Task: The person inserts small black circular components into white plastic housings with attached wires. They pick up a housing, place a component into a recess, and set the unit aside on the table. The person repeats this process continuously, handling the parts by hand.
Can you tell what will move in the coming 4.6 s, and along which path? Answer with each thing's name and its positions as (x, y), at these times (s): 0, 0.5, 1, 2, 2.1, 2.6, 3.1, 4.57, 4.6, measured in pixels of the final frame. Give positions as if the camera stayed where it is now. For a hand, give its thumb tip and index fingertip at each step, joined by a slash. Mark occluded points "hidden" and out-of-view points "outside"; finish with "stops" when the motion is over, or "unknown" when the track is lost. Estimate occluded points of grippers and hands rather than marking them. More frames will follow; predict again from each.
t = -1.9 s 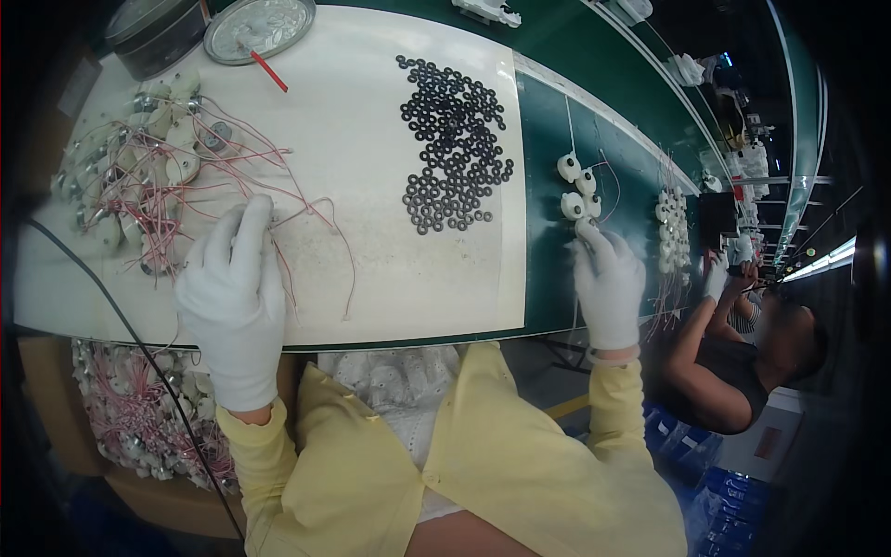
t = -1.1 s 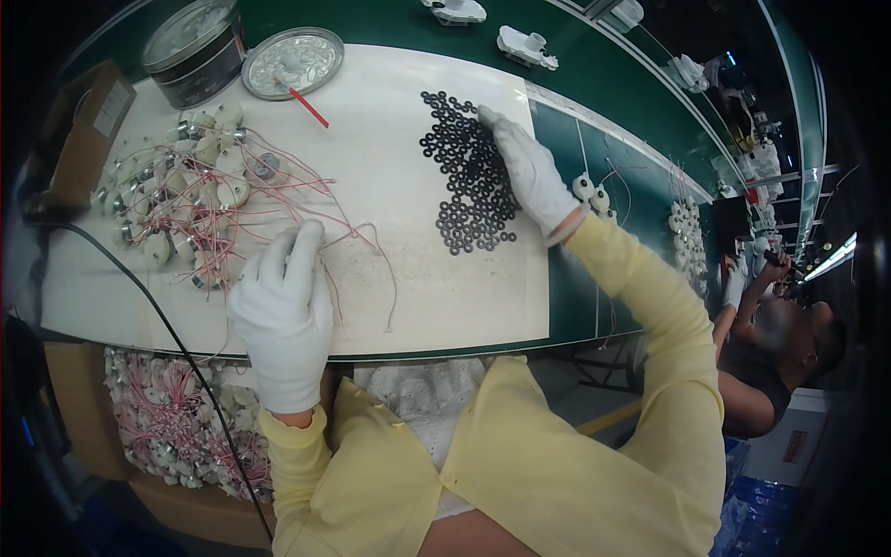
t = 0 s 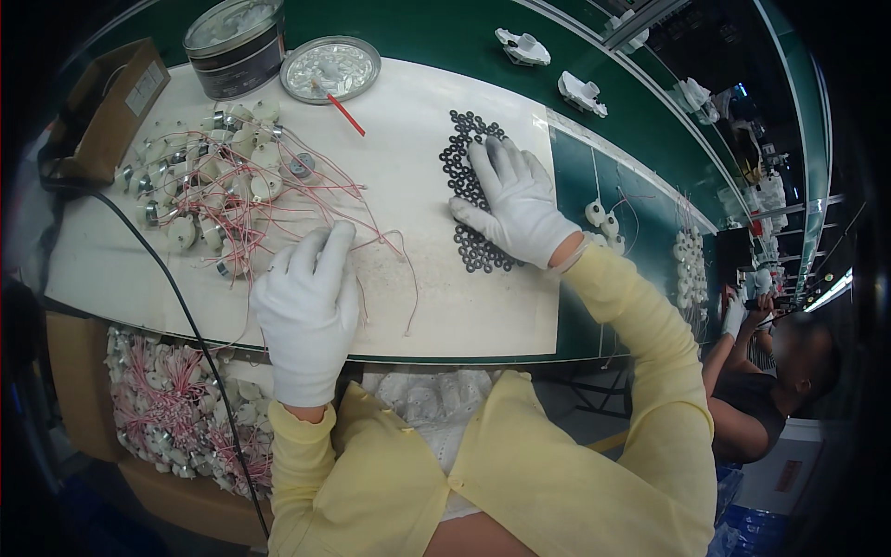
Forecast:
left hand: (338, 264)/(343, 223) (342, 271)/(345, 224) (342, 270)/(346, 224) (343, 270)/(345, 225) (342, 268)/(347, 224) (341, 266)/(344, 223) (342, 268)/(344, 223) (489, 348)/(489, 282) (487, 337)/(487, 263)
right hand: (452, 207)/(477, 142) (463, 217)/(489, 151) (475, 200)/(502, 139) (475, 203)/(498, 147) (473, 200)/(494, 144) (474, 184)/(493, 133) (490, 156)/(478, 128) (508, 306)/(446, 346) (518, 302)/(454, 350)

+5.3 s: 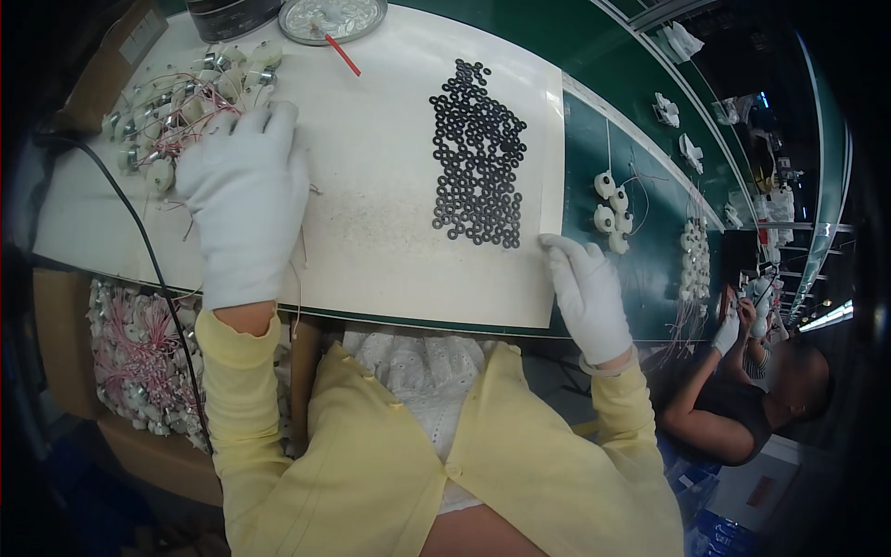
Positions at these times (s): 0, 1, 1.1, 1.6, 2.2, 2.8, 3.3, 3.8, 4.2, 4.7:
white wired housing: (551, 251) (530, 247) (524, 250) (528, 273) (568, 270) (602, 240) stops
white wired housing: hidden hidden hidden (392, 237) (379, 244) (489, 291) (630, 291) (615, 309) (577, 300) (546, 284)
white wired housing: hidden hidden hidden hidden hidden hidden hidden (309, 105) (309, 105) (347, 156)
left hand: (291, 141)/(289, 115) (387, 240)/(375, 203) (397, 241)/(379, 206) (393, 242)/(383, 200) (389, 241)/(379, 208) (504, 302)/(494, 225) (245, 45)/(222, 27) (209, 63)/(207, 33) (186, 72)/(184, 74) (351, 104)/(340, 84)
right hand: (551, 260)/(549, 243) (521, 265)/(529, 234) (515, 265)/(524, 237) (522, 280)/(530, 257) (570, 282)/(579, 261) (449, 325)/(490, 246) (660, 246)/(638, 255) (646, 259)/(610, 274) (614, 253)/(558, 295) (576, 239)/(506, 264)

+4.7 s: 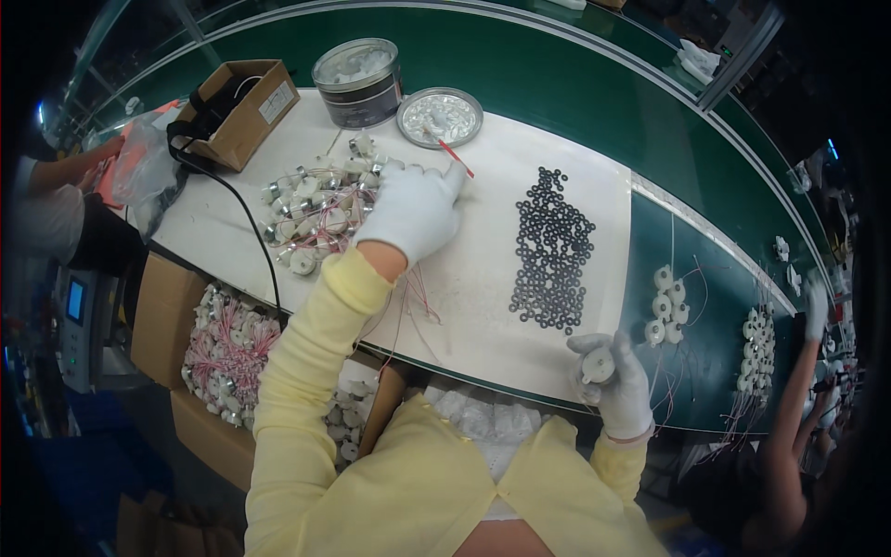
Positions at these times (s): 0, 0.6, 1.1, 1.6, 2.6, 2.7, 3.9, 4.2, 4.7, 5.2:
white wired housing: (599, 366) (588, 340) (596, 348) (600, 331) (597, 331) (602, 335) (646, 338) stops
white wired housing: (450, 242) (488, 310) (488, 350) (493, 350) (490, 348) (489, 348) (539, 414) (567, 382) (598, 341) (595, 324)
white wired housing: (439, 223) (439, 223) (439, 223) (439, 223) (439, 223) (439, 223) (439, 223) (439, 223) (465, 238) (470, 312)
left hand: (455, 202)/(447, 182) (483, 310)/(483, 296) (486, 348)/(489, 316) (491, 348)/(489, 315) (489, 345)/(489, 313) (489, 346)/(488, 314) (552, 410)/(561, 386) (584, 367)/(590, 339) (456, 233)/(452, 222) (473, 315)/(468, 284)
right hand: (625, 326)/(568, 347) (578, 348)/(588, 321) (594, 353)/(594, 327) (601, 338)/(597, 308) (587, 338)/(598, 318) (593, 337)/(601, 325) (645, 394)/(650, 336) (655, 349)/(579, 334) (600, 337)/(599, 319) (605, 335)/(601, 306)

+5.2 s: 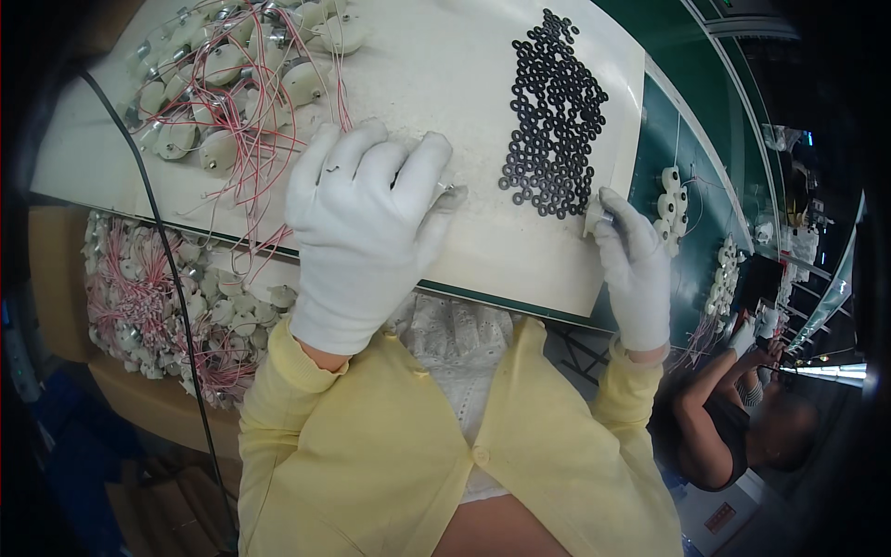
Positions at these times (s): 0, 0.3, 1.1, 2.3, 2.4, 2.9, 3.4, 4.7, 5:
white wired housing: (599, 219) (598, 216) (591, 251) (662, 285) (668, 274) (671, 262) stops
white wired housing: (440, 188) (440, 190) (439, 189) (427, 186) (427, 185) (427, 204) (609, 301) (594, 227) (596, 212)
white wired housing: hidden hidden hidden hidden hidden hidden (373, 24) (431, 168) (433, 167)
left hand: (441, 191)/(438, 145) (441, 193)/(438, 147) (441, 190)/(441, 142) (417, 185)/(431, 138) (420, 188)/(429, 142) (423, 201)/(432, 150) (546, 269)/(580, 208) (440, 177)/(430, 132) (444, 176)/(430, 136)
right hand: (602, 231)/(602, 195) (602, 228)/(603, 192) (585, 253)/(595, 229) (629, 306)/(633, 299) (631, 300)/(634, 295) (655, 294)/(656, 280) (516, 306)/(608, 208) (591, 241)/(595, 210) (592, 231)/(595, 203)

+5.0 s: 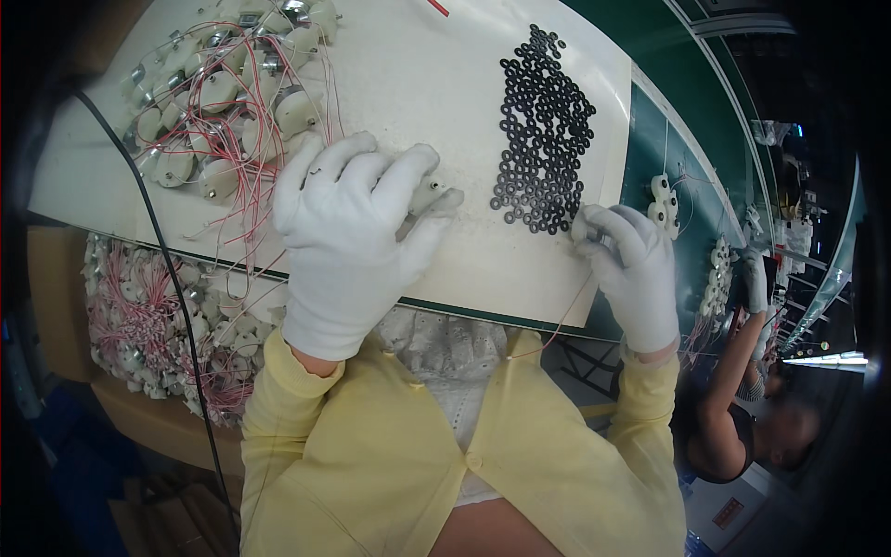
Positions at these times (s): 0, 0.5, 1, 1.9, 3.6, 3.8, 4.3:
white wired housing: (586, 226) (580, 245) (581, 243) (615, 306) (615, 306) (617, 304) (656, 292)
white wired housing: (426, 192) (425, 192) (424, 189) (411, 187) (398, 186) (405, 192) (415, 225)
left hand: (437, 198)/(422, 159) (435, 197)/(424, 156) (429, 189)/(420, 151) (407, 185)/(408, 147) (398, 184)/(398, 145) (402, 200)/(410, 149) (416, 226)/(424, 160)
right hand: (584, 243)/(585, 216) (603, 260)/(581, 239) (590, 256)/(577, 242) (628, 306)/(648, 275) (568, 315)/(603, 285) (594, 304)/(605, 298) (647, 317)/(667, 300)

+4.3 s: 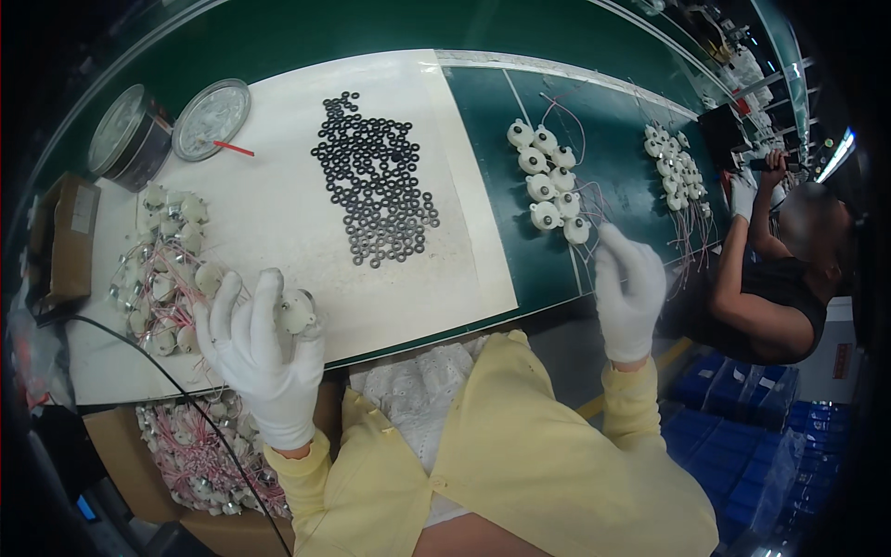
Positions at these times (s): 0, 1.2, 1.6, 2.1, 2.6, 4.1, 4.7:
white wired housing: (297, 313) (457, 239) (469, 220) (468, 216) (483, 243) (549, 259) (545, 257)
white wired housing: hidden (239, 242) (320, 282) (318, 285) (316, 285) (304, 303) (327, 315)
left hand: (314, 310)/(276, 270) (244, 249)/(228, 224) (324, 285)/(301, 263) (325, 286)/(297, 261) (323, 285)/(296, 262) (309, 293)/(293, 268) (344, 312)/(315, 276)
right hand: (587, 258)/(589, 231) (464, 258)/(468, 218) (475, 227)/(460, 198) (473, 221)/(469, 199) (486, 256)/(487, 229) (539, 260)/(553, 231) (495, 292)/(513, 232)

